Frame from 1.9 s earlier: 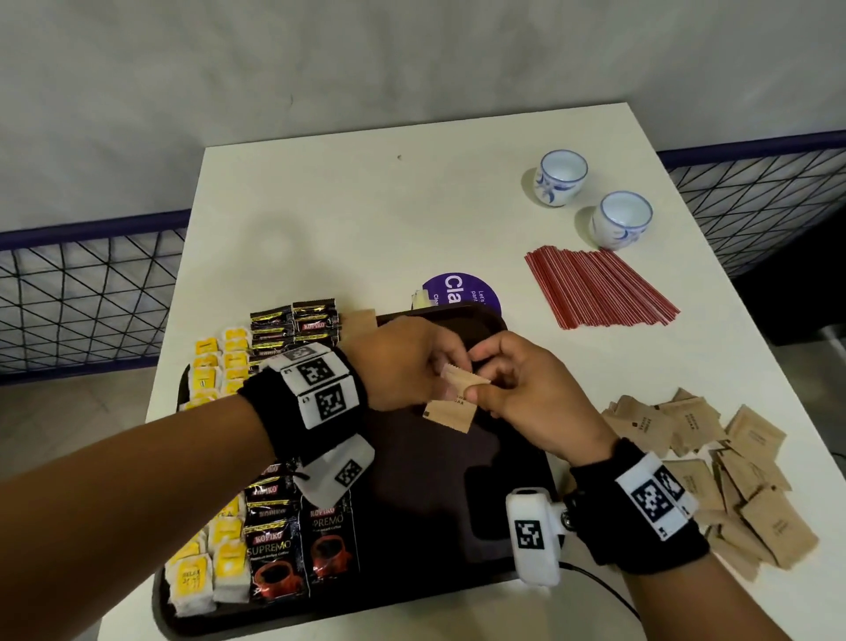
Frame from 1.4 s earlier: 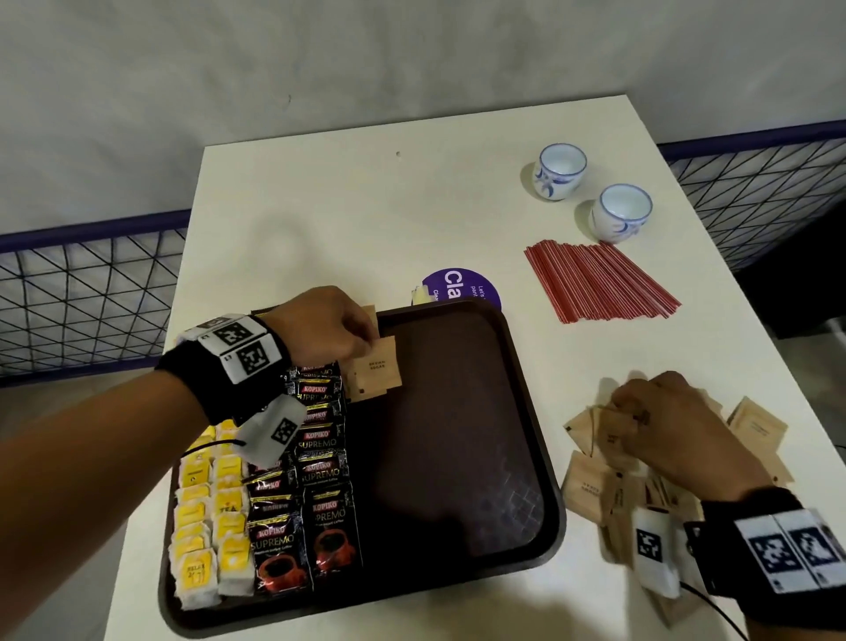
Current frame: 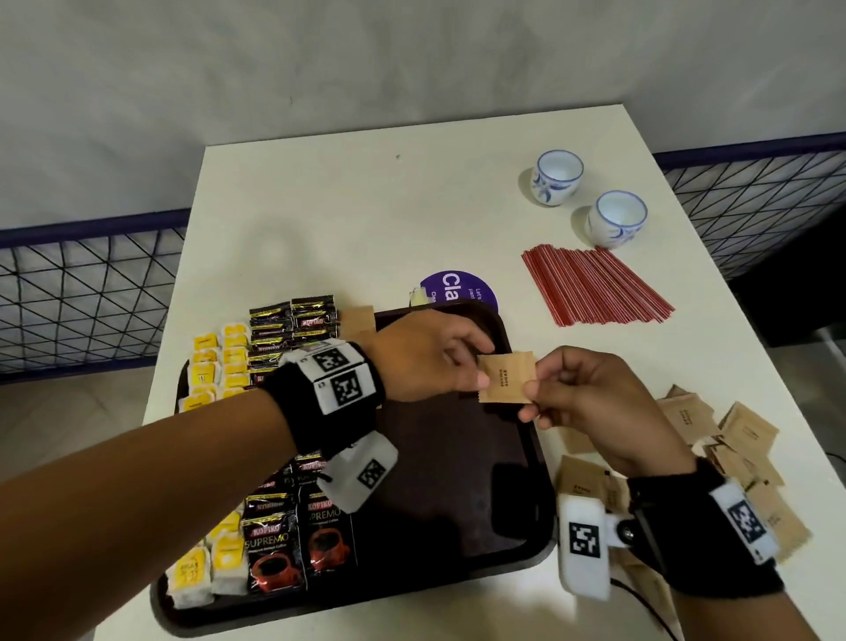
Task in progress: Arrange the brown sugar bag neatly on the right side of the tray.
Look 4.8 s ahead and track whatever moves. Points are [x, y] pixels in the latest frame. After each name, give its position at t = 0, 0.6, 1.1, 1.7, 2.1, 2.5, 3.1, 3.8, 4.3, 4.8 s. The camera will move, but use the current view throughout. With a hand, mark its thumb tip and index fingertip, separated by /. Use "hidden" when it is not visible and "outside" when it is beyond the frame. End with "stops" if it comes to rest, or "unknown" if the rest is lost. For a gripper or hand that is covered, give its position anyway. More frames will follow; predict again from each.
brown sugar packet: [506, 377] [472, 363] [371, 359] [367, 402] [362, 399] [364, 400] [362, 401] hidden hidden hidden
brown sugar packet: hidden hidden [579, 423] [582, 393] [558, 394] [502, 401] [423, 383] [370, 408] [365, 409] [363, 428]
brown sugar packet: hidden hidden hidden hidden hidden [645, 421] [645, 421] [577, 383] [560, 377] [466, 403]
left hand: [486, 385]/[492, 359] [459, 359]/[472, 346] [364, 341]/[378, 340] [368, 382]/[380, 381] [362, 364]/[378, 367] [360, 363]/[371, 368] [405, 371]/[415, 365] [358, 384]/[362, 392] [352, 382]/[351, 389] [432, 391]/[435, 381]
right hand: [528, 392]/[535, 384] [526, 394]/[528, 387] [582, 445]/[579, 389] [596, 413]/[605, 401] [566, 398]/[568, 366] [516, 411]/[521, 394] [519, 385]/[526, 377] [598, 397]/[593, 377] [574, 375]/[580, 368] [484, 414]/[489, 402]

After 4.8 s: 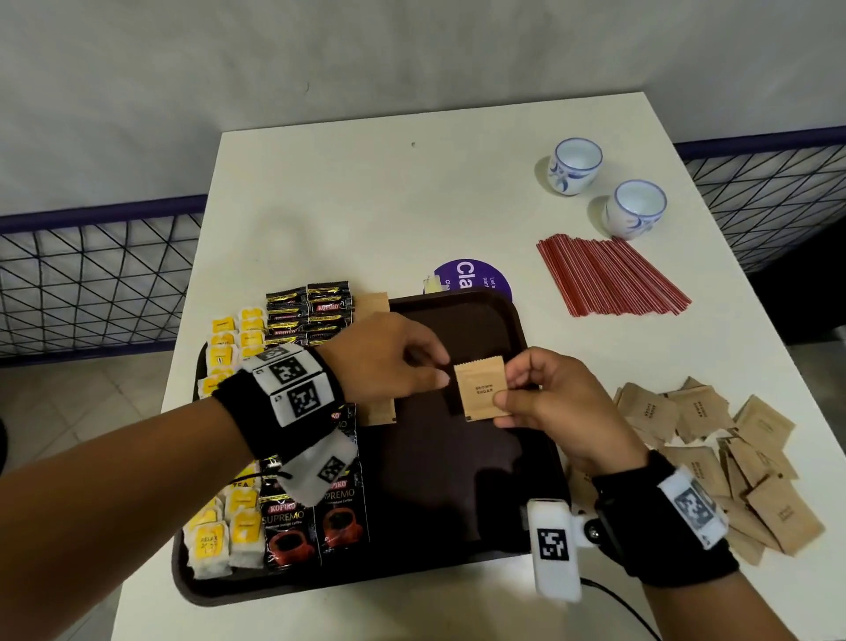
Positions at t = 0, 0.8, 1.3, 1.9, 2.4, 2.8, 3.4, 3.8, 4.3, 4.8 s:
brown sugar packet: [481, 387] [391, 412] [379, 414] [378, 416] [376, 430] [376, 430] hidden hidden hidden hidden
brown sugar packet: [650, 412] [635, 409] [635, 413] [609, 380] [502, 400] [434, 428] [385, 437] stops
left hand: [447, 376]/[449, 367] [390, 394]/[396, 397] [381, 387]/[379, 387] [376, 383]/[372, 369] [380, 389]/[367, 386] [425, 413]/[428, 402] [384, 411]/[393, 411] [369, 404]/[379, 404] [376, 424]/[416, 404] [371, 409]/[409, 380]
right hand: [498, 401]/[503, 389] [649, 425]/[645, 390] [653, 409]/[640, 394] [624, 384]/[618, 376] [512, 414]/[510, 383] [438, 423]/[438, 398] [620, 405]/[627, 366] [610, 413]/[621, 375] [609, 415]/[618, 386] [637, 391]/[629, 382]

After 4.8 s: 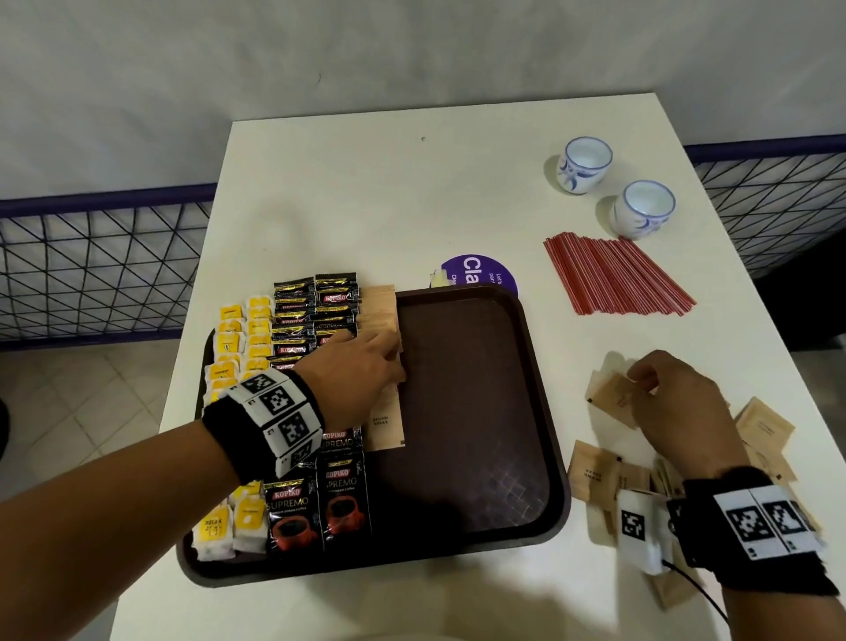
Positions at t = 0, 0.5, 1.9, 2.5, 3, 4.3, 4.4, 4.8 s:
brown sugar packet: [613, 395] [521, 408] [399, 443] [387, 432] [387, 441] hidden hidden hidden
brown sugar packet: [594, 473] [594, 473] [593, 473] [583, 450] [584, 414] [389, 458] [388, 457] [384, 455]
left hand: [376, 400]/[414, 372] [454, 378]/[468, 366] [404, 417]/[417, 417] [387, 405]/[399, 409] [410, 400]/[410, 395] [385, 425]/[394, 429] [383, 424]/[392, 427] [385, 421]/[380, 424]
right hand: [640, 390]/[632, 381] [539, 403]/[542, 397] [596, 489]/[598, 438] [595, 444]/[606, 440] [609, 416]/[615, 409] [616, 479]/[627, 437] [615, 475]/[621, 435] [619, 462]/[608, 438]

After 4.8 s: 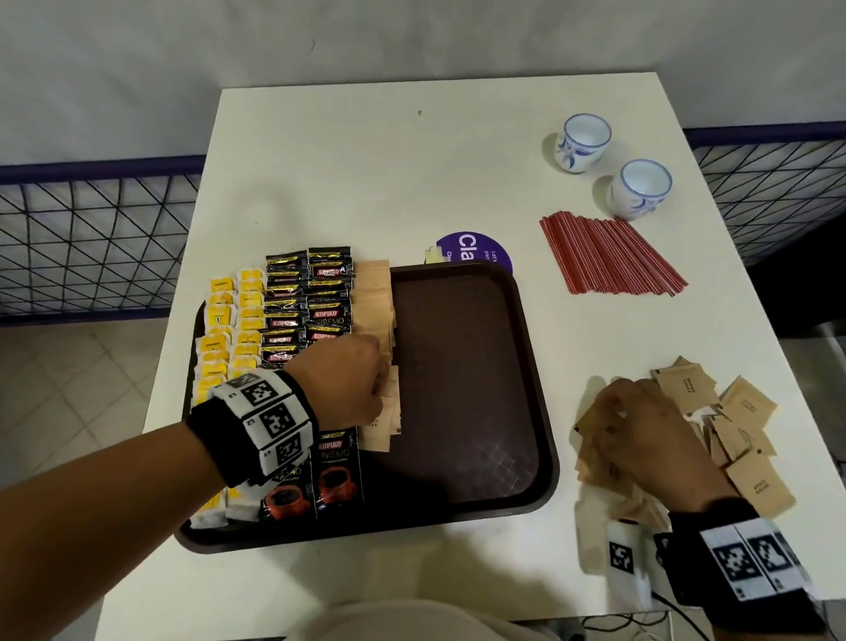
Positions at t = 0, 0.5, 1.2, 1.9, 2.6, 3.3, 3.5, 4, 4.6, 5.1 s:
brown sugar packet: [377, 426] [381, 429] [382, 446] [382, 446] hidden hidden hidden hidden hidden hidden
brown sugar packet: [594, 422] [596, 431] [543, 419] [461, 427] [387, 448] [383, 453] [381, 464] [381, 464] hidden hidden
brown sugar packet: hidden hidden hidden hidden [593, 415] [592, 402] [559, 409] [456, 441] [395, 475] [386, 476]
left hand: [379, 394]/[373, 397] [378, 393]/[369, 397] [494, 407]/[498, 372] [471, 407]/[468, 396] [382, 425]/[396, 427] [384, 417]/[394, 415] [407, 410]/[413, 398] [455, 427]/[467, 403] [390, 457]/[403, 447] [392, 456]/[420, 437]
right hand: [607, 436]/[597, 413] [599, 458]/[610, 444] [549, 400]/[551, 397] [470, 424]/[472, 412] [614, 448]/[619, 429] [601, 408]/[600, 405] [560, 416]/[556, 407] [464, 445]/[467, 413] [587, 431]/[591, 423] [605, 453]/[613, 417]

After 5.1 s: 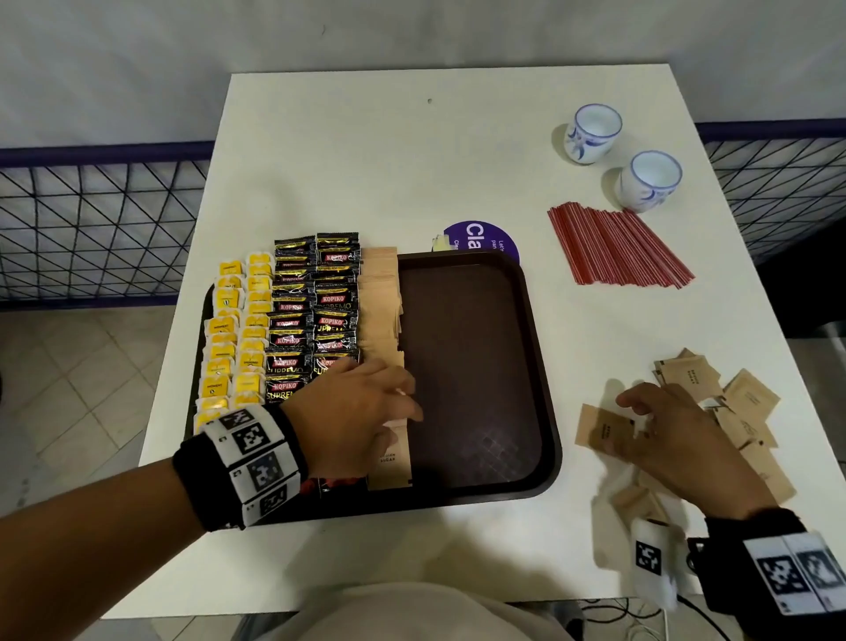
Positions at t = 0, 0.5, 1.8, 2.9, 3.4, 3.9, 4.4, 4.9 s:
brown sugar packet: [604, 430] [597, 429] [599, 359] [419, 260] [420, 265] hidden hidden hidden
brown sugar packet: hidden hidden hidden [683, 361] [592, 325] [501, 287] [461, 278] [424, 283]
brown sugar packet: hidden hidden hidden [677, 375] [585, 348] [490, 315] [493, 305] [497, 313]
left hand: [397, 439]/[425, 421] [442, 433]/[456, 414] [557, 357]/[563, 328] [414, 237]/[422, 238] [417, 236]/[428, 229] [493, 291]/[488, 281] [459, 260]/[463, 252] [421, 261]/[439, 262]
right hand: [607, 441]/[616, 406] [618, 425]/[617, 422] [617, 372]/[623, 369] [671, 362]/[682, 336] [580, 330]/[590, 308] [492, 307]/[500, 277] [502, 301]/[497, 280] [506, 305]/[499, 294]

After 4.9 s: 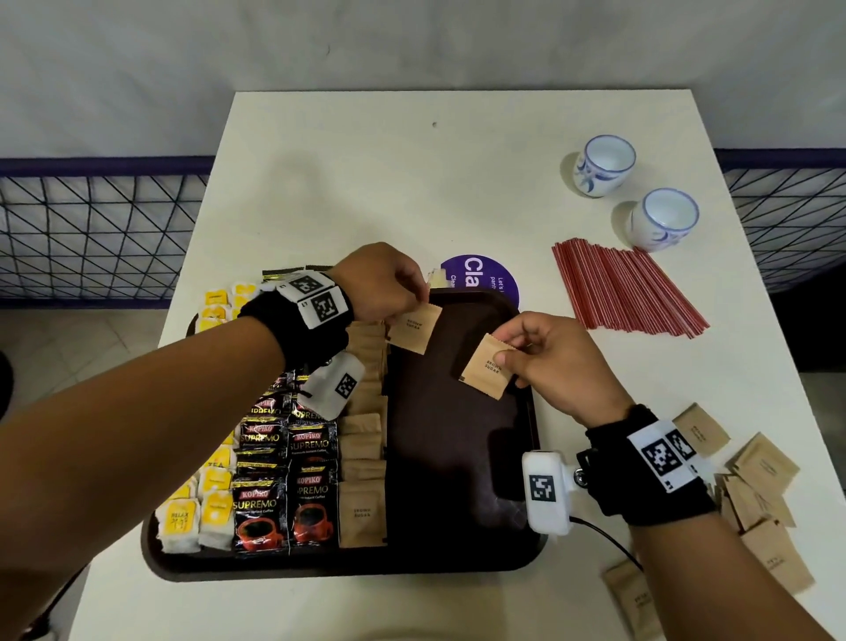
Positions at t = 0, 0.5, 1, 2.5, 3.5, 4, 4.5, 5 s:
brown sugar packet: [488, 366] [475, 370] [459, 365] [409, 335] [421, 364] hidden hidden hidden
brown sugar packet: [701, 431] [701, 431] [701, 431] [684, 437] [514, 358] [429, 345] [423, 349] [419, 350]
pile of brown sugar packets: [749, 502] [749, 502] [749, 502] [749, 502] [749, 502] [728, 529] [675, 500] [642, 462]
left hand: [412, 303]/[430, 305] [409, 293]/[418, 292] [408, 292]/[419, 296] [404, 313]/[421, 312] [499, 349]/[521, 329] [409, 323]/[425, 321] [406, 321]/[417, 314] [405, 322]/[417, 315]
right hand: [500, 354]/[492, 343] [491, 354]/[476, 348] [467, 345]/[456, 340] [675, 445]/[710, 413] [574, 381]/[590, 351] [739, 526]/[795, 466] [651, 509]/[702, 451] [623, 470]/[653, 433]

